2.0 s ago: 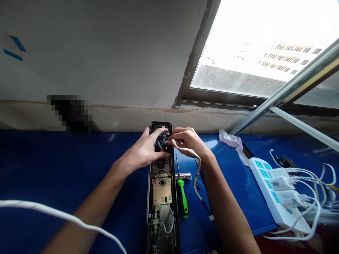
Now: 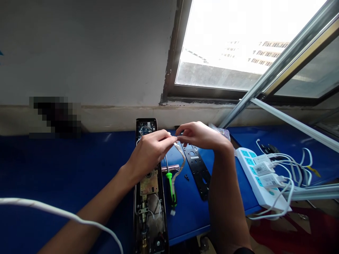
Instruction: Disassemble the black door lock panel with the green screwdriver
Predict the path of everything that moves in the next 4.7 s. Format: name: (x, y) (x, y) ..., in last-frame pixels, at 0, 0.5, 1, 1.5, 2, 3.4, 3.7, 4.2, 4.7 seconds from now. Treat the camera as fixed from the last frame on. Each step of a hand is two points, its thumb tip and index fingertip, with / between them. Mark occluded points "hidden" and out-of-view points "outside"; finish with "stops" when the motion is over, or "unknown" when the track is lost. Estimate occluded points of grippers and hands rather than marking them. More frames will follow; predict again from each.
white wrapped connector cable: (183, 162) (197, 163) (195, 163) (193, 160) (197, 168) stops
brass metal plate: (149, 183) (149, 183) (149, 183) (149, 183) (151, 182) (180, 159) (183, 160) stops
left hand: (175, 141)/(177, 141) (178, 145)/(180, 134) (178, 158)/(176, 157) (174, 156)/(175, 155) (142, 155)/(144, 159) (176, 167)/(172, 170) (175, 171)/(164, 177) (174, 171)/(164, 177) (173, 169)/(166, 174)
right hand: (176, 140)/(177, 141) (188, 150)/(190, 154) (182, 153)/(183, 149) (180, 145)/(185, 146) (148, 182)/(146, 169) (178, 155)/(176, 149) (180, 157)/(178, 150) (180, 157)/(178, 150) (178, 155)/(178, 150)

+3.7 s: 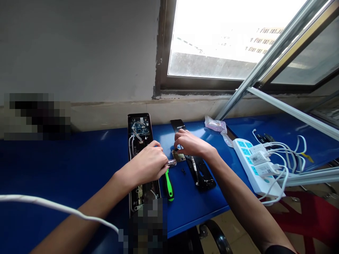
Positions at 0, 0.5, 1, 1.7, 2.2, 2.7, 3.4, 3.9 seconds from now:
left hand: (170, 166)/(159, 173) (169, 167)/(159, 174) (168, 165)/(161, 170) (140, 157)/(140, 163) (141, 154)/(142, 159) (162, 152)/(163, 155) (171, 159)/(167, 163) (168, 156)/(165, 161)
right hand: (176, 152)/(174, 145) (176, 152)/(174, 145) (174, 150)/(173, 145) (142, 176)/(141, 174) (143, 174)/(143, 176) (177, 158)/(176, 158) (177, 159)/(177, 153) (175, 159)/(175, 157)

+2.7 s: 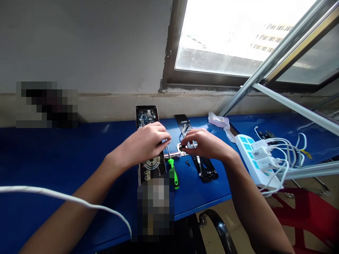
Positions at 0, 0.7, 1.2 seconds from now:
left hand: (170, 142)/(170, 145) (177, 149)/(173, 154) (175, 146)/(171, 151)

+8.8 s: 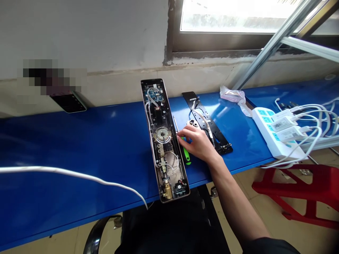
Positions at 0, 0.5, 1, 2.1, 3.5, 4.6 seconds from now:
green and black screwdriver: (186, 152) (183, 153) (183, 146) (169, 125) (158, 148) (148, 140)
right hand: (178, 136)/(178, 140) (179, 141)/(176, 137) (183, 150)/(176, 134) (158, 132)/(162, 106) (133, 154)/(143, 151) (150, 141)/(115, 123)

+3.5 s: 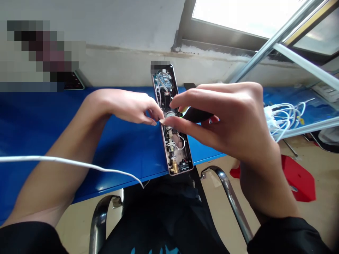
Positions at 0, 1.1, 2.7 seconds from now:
green and black screwdriver: (191, 115) (183, 108) (192, 99)
right hand: (173, 118)/(177, 118) (181, 111)/(161, 88) (189, 106)/(177, 79)

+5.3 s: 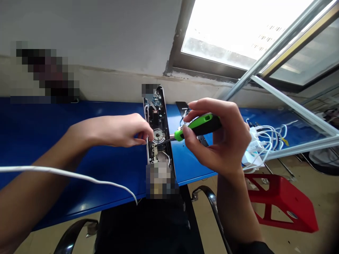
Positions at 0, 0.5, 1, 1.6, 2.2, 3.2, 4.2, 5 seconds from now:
green and black screwdriver: (192, 129) (170, 127) (171, 124) (171, 122) (176, 114) (166, 104) (167, 100) (206, 115)
left hand: (146, 144)/(149, 147) (141, 147)/(148, 146) (141, 146)/(148, 144) (146, 143)/(147, 142) (158, 132)/(157, 130) (148, 127)/(149, 132) (148, 129)/(150, 132) (171, 136)/(169, 142)
right hand: (186, 131)/(192, 111) (163, 129)/(158, 109) (165, 129)/(153, 116) (168, 127)/(151, 118) (173, 119)/(158, 109) (165, 109)/(151, 99) (169, 103)/(155, 93) (201, 120)/(192, 111)

